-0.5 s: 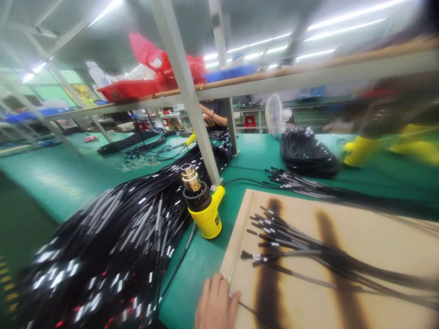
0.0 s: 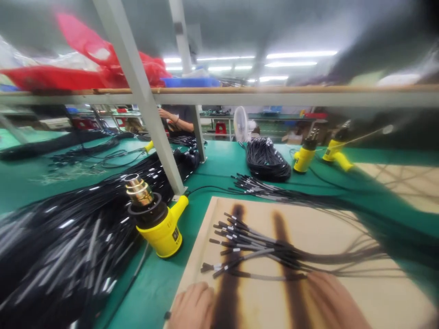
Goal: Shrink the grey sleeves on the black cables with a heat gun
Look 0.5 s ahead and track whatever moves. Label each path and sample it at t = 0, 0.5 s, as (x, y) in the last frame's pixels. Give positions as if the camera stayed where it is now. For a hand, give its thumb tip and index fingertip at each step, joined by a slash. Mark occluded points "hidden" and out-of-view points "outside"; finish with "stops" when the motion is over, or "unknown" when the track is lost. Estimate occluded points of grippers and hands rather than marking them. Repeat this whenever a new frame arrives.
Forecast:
right hand: (318, 292)/(307, 276) (318, 297)/(311, 287)

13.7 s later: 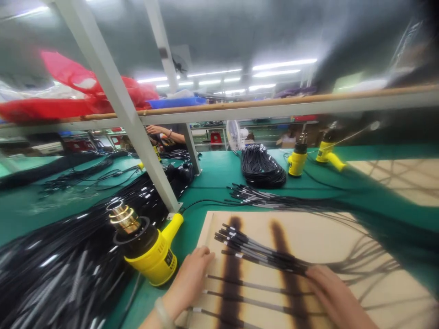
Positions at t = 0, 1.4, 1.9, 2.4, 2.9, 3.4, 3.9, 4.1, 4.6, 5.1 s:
bunch of black cables with grey sleeves: (264, 254) (264, 254) (264, 254) (264, 254) (258, 245) (259, 244) (258, 242) (256, 242) (255, 231) (255, 228)
black cable with grey sleeve: (261, 264) (257, 276) (257, 278) (258, 277) (257, 271) stops
left hand: (208, 264)/(219, 266) (195, 266)/(203, 266) (200, 274)/(213, 273) (197, 272)/(211, 270) (219, 247)/(224, 250) (222, 245)/(222, 250) (225, 239)/(226, 240) (225, 237)/(227, 236) (224, 231)/(226, 233) (221, 233)/(224, 236)
right hand: (311, 287)/(303, 278) (290, 290)/(284, 281) (292, 289)/(286, 283) (290, 283)/(285, 274) (292, 259)/(281, 255) (302, 255)/(300, 259) (291, 258)/(291, 261) (290, 268)/(285, 266) (285, 246)/(280, 249) (291, 254)/(281, 241)

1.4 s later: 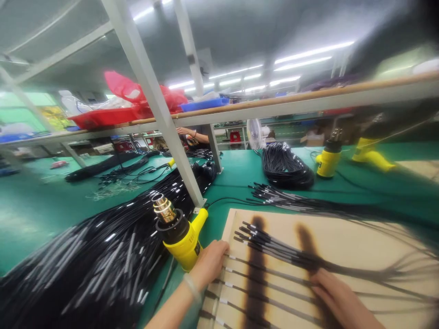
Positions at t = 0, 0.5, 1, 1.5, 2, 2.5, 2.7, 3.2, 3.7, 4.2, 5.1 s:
bunch of black cables with grey sleeves: (285, 252) (285, 252) (285, 252) (283, 244) (284, 244) (283, 242) (281, 241) (279, 230) (280, 227) stops
left hand: (220, 255)/(228, 257) (225, 264)/(237, 264) (222, 262)/(235, 261) (243, 241)/(247, 244) (245, 240)/(245, 244) (248, 234)/(248, 236) (248, 232)/(250, 231) (247, 227)/(249, 228) (245, 228)/(247, 232) (250, 220)/(255, 219) (251, 226)/(256, 226)
right hand: (319, 295)/(312, 285) (321, 294)/(313, 287) (319, 288)/(313, 278) (321, 264)/(309, 257) (334, 261)/(331, 265) (321, 262)/(320, 266) (318, 272)/(313, 269) (313, 249)/(307, 252) (320, 257)/(308, 243) (341, 266)/(333, 264) (342, 260)/(334, 260)

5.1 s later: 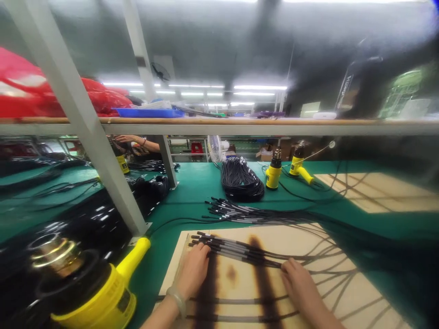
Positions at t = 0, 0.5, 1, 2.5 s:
black cable with grey sleeve: (233, 258) (232, 259) (236, 265) (235, 295)
left hand: (204, 258)/(211, 256) (208, 268)/(215, 263) (211, 270)/(217, 248) (173, 296)/(180, 306)
right hand: (289, 274)/(283, 276) (278, 277)/(273, 276) (265, 273)/(266, 283) (261, 304)/(259, 298)

